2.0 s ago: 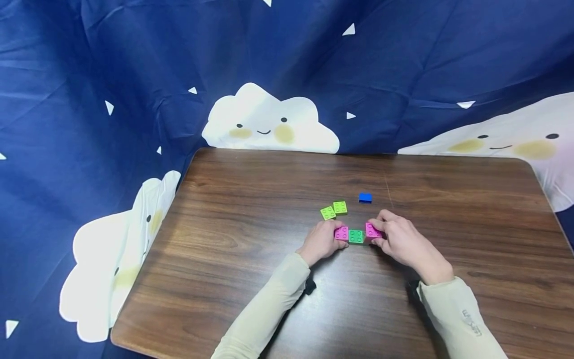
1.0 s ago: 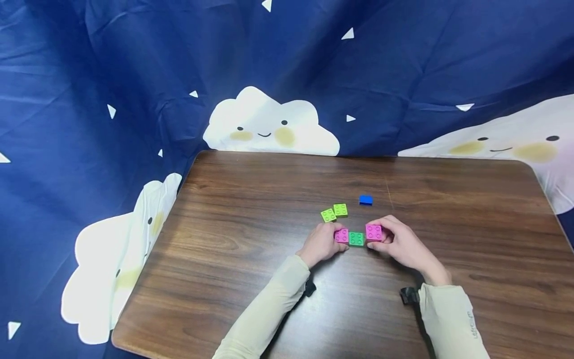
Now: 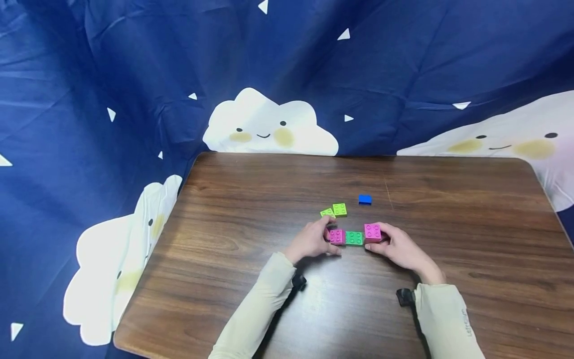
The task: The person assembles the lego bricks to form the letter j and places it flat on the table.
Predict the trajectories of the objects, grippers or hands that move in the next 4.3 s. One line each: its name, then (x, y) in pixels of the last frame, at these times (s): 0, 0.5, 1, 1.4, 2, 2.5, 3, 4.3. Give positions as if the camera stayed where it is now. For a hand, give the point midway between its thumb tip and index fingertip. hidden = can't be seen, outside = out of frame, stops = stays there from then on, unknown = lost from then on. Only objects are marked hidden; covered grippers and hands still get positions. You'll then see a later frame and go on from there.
lime green square lego brick: (327, 213) (327, 213) (327, 213) (327, 213) (328, 215) (327, 216) (335, 208) (370, 228)
left hand: (346, 237) (352, 239) (352, 239) (353, 240) (334, 215) (333, 216) (343, 210) (378, 229)

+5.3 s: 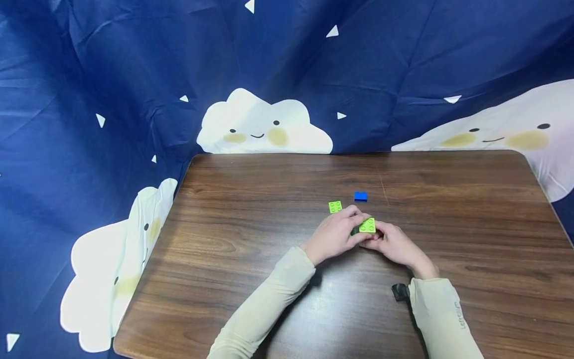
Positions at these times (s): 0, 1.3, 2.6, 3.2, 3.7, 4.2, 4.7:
left hand: (376, 226) (375, 227) (376, 227) (338, 198) (339, 205) (341, 209) (339, 211)

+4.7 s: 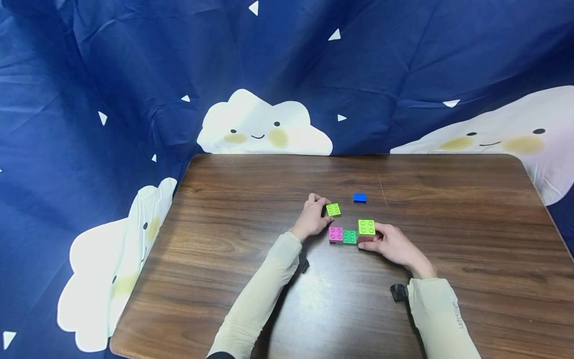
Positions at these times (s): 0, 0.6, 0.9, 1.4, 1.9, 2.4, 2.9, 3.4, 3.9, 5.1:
lime green square lego brick: (333, 209) (331, 206) (337, 202) (349, 202) (357, 206) (366, 219) (368, 223) stops
left hand: (338, 212) (337, 207) (342, 203) (355, 204) (362, 208) (373, 220) (374, 224) stops

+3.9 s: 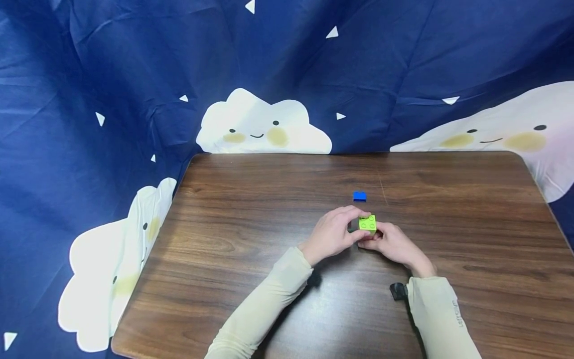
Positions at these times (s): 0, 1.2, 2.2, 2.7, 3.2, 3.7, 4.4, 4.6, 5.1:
green, pink and orange lego assembly: hidden hidden (350, 235) (350, 234) (350, 234) (351, 235) (359, 237) stops
lime green square lego brick: hidden hidden (367, 232) (367, 232) (367, 232) (368, 229) (376, 219) (377, 215) (378, 211)
lime green square lego brick: (368, 223) (367, 224) (367, 223) (367, 222) (367, 222) (368, 219) (376, 208) (377, 204) (378, 202)
left hand: (377, 225) (375, 225) (345, 230) (348, 234) (347, 234) (349, 234) (355, 233) stops
right hand: (367, 239) (366, 238) (366, 237) (366, 238) (370, 234) (373, 233) (381, 232) stops

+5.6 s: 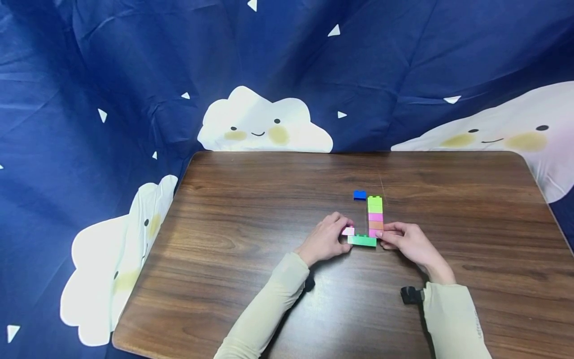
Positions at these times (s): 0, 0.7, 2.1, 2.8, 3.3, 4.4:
right hand: (385, 231) (384, 234) (391, 210) (374, 190) (369, 192) (375, 191)

